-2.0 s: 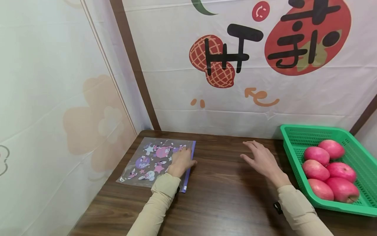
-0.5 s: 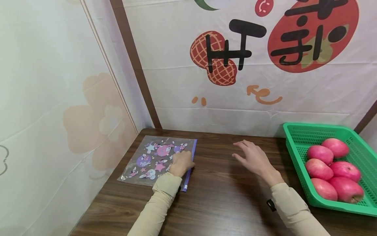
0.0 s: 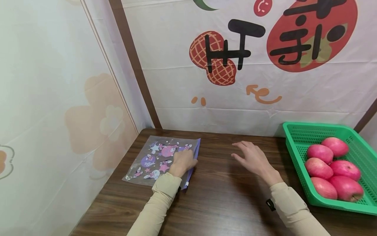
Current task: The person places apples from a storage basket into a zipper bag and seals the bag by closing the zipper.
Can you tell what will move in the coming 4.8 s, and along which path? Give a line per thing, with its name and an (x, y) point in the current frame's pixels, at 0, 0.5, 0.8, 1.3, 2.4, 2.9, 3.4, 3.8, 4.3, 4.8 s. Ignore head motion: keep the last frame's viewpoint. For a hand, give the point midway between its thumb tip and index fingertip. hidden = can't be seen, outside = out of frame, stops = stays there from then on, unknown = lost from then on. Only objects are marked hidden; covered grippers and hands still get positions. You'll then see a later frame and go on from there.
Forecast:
clear cartoon-print zipper bag: (163, 161) (168, 158) (173, 158) (176, 157) (211, 148) (204, 144) (202, 142) (201, 147) (201, 146) (202, 144)
left hand: (185, 162) (189, 155) (192, 153) (197, 153) (195, 142) (185, 129) (183, 126) (184, 133) (182, 128) (184, 128)
right hand: (225, 150) (222, 153) (219, 152) (212, 151) (211, 155) (213, 158) (214, 158) (218, 156) (222, 158) (219, 159)

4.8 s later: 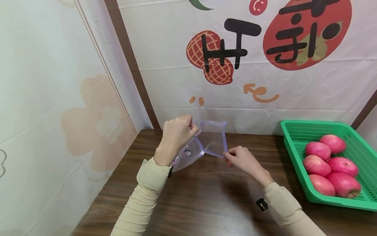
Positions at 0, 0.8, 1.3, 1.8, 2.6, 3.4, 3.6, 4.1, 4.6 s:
clear cartoon-print zipper bag: (200, 143) (205, 144) (207, 143) stops
pinkish-red apple: (321, 186) (321, 186) (321, 186) (321, 186) (321, 186) (319, 181) (319, 180) (319, 180) (318, 174)
left hand: (181, 128) (188, 134) (188, 134) stops
right hand: (218, 158) (229, 155) (255, 156) (278, 159) (305, 167) (304, 175) (305, 177) (306, 175) (309, 169)

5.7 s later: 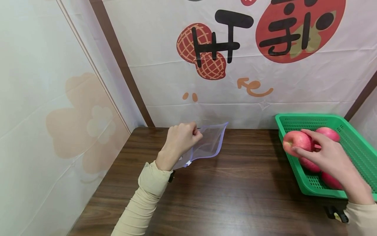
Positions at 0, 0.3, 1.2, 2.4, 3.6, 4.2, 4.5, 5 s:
clear cartoon-print zipper bag: (204, 143) (204, 144) (205, 148) (199, 158) (207, 150) stops
pinkish-red apple: (296, 144) (285, 139) (247, 130) (226, 130) (195, 153) stops
left hand: (186, 135) (186, 136) (189, 137) (193, 139) (190, 135) (191, 137) stops
right hand: (289, 140) (277, 136) (238, 127) (216, 130) (239, 126) (263, 129) (274, 131) (296, 139)

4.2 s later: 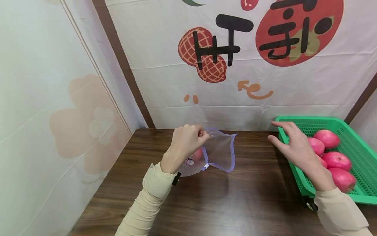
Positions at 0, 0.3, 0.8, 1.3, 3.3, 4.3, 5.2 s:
large deep-red apple: (342, 180) (342, 180) (342, 180) (342, 180) hidden (333, 169) (320, 152)
right hand: (263, 131) (273, 133) (295, 141) (304, 147) unknown

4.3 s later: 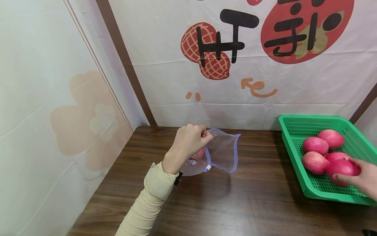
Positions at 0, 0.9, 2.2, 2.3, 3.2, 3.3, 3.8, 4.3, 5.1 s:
large deep-red apple: (343, 172) (333, 154) (279, 131) (275, 130) (250, 131) (248, 132) (235, 137) (227, 138) (220, 138)
right hand: (336, 164) (324, 148) (273, 128) (270, 128) (241, 130) (239, 130) (225, 136) (217, 138) (211, 139)

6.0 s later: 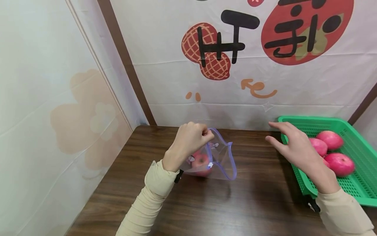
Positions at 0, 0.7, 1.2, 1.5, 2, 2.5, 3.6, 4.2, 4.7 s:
pinkish-red apple: (324, 163) (324, 163) (324, 163) (324, 163) (315, 163) (316, 161) hidden (317, 163) (320, 156)
right hand: (260, 132) (286, 139) (298, 145) (300, 146) (303, 155) (303, 160) unknown

